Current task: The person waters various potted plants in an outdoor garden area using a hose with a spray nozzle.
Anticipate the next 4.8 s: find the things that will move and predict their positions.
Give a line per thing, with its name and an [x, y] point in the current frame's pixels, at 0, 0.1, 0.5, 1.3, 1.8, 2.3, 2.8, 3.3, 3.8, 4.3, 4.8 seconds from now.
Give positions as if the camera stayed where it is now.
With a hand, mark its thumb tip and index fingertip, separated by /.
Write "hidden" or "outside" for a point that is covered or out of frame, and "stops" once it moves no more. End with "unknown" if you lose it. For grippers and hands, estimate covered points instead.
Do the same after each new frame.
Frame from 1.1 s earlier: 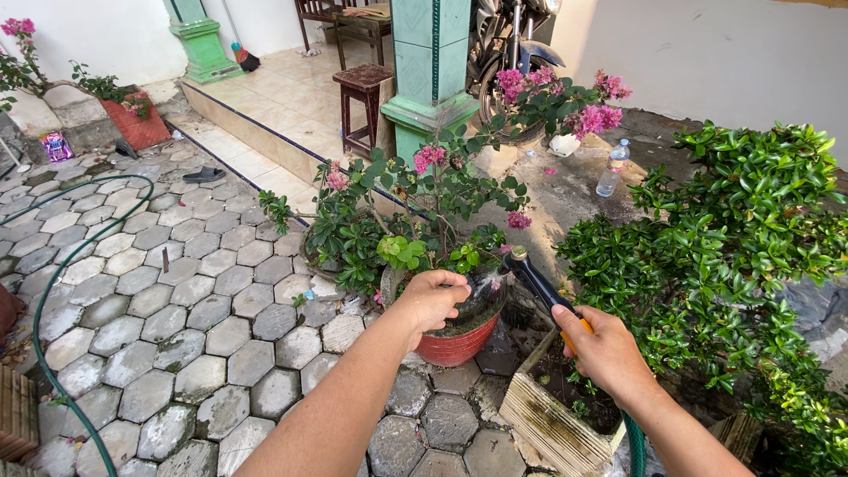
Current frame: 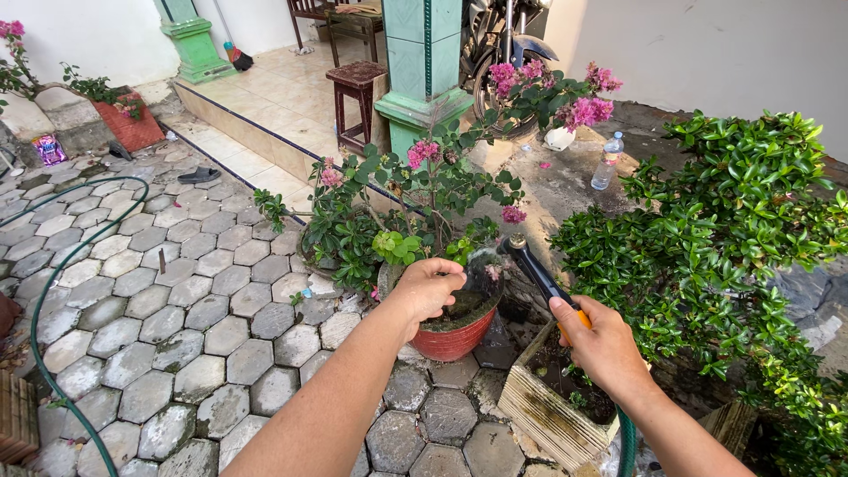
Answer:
green garden hose with black and orange spray nozzle: [543, 281] [544, 282] [546, 284] [545, 291] [542, 291] [554, 294] [435, 188] [350, 142] [339, 125] [320, 133] [302, 129]
left hand: [463, 279]/[462, 274] [462, 280]/[461, 275] [467, 285]/[463, 277] [455, 288]/[452, 281] [450, 289]/[448, 278] [443, 287]/[442, 276] [342, 221]/[344, 214] [258, 206]/[264, 199] [266, 182]/[271, 180] [248, 161]/[254, 162] [257, 164]/[267, 166]
right hand: [554, 300]/[560, 324] [556, 302]/[560, 321] [558, 305]/[565, 320] [558, 313]/[564, 320] [556, 312]/[561, 327] [564, 312]/[568, 331] [445, 208]/[446, 233] [353, 155]/[358, 181] [340, 131]/[343, 154] [322, 133]/[325, 152] [303, 129]/[309, 148]

